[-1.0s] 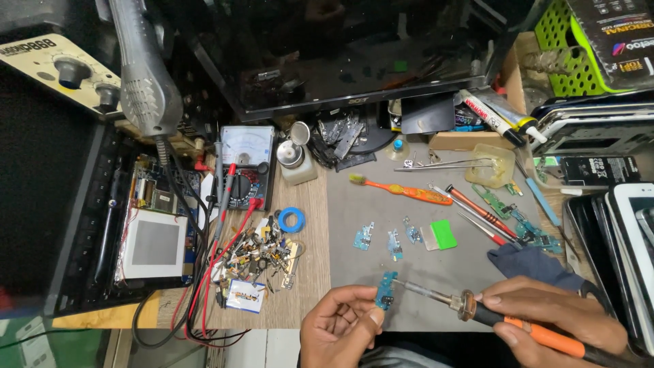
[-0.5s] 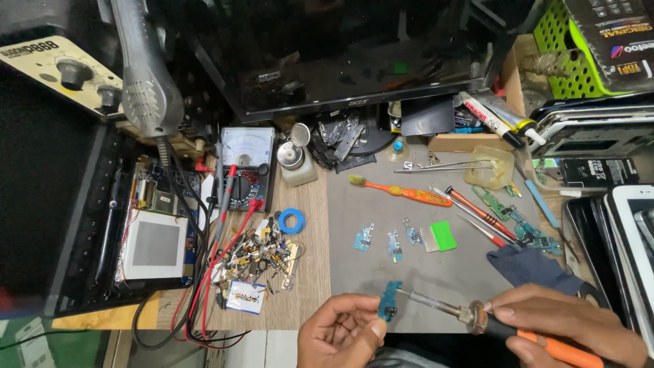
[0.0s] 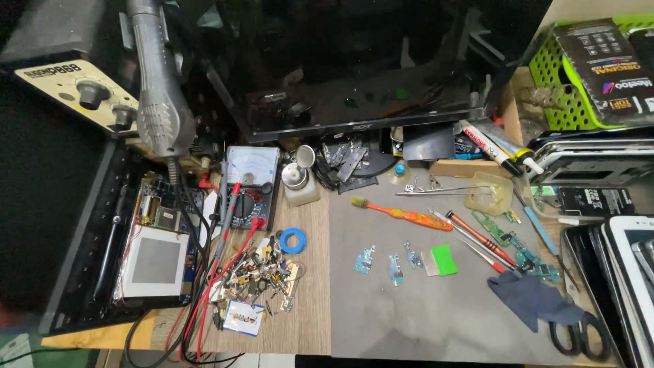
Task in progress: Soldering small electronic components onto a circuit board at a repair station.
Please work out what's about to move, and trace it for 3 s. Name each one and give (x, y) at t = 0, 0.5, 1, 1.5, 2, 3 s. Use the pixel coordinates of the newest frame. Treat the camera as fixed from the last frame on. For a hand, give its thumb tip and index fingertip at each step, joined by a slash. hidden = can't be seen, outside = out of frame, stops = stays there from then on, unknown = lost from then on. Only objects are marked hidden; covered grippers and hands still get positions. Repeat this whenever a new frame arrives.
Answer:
small blue circuit board: (390, 312) (390, 306) (390, 300) (390, 295) (386, 296) (372, 308)
orange-handled soldering iron: (504, 345) (506, 343) (509, 341) (499, 330) (503, 331) (510, 329)
left hand: (381, 353)/(382, 326) (379, 333)/(377, 308) (385, 319)/(379, 299) (385, 317)/(383, 295) (377, 313)/(377, 298) (362, 317)/(362, 316)

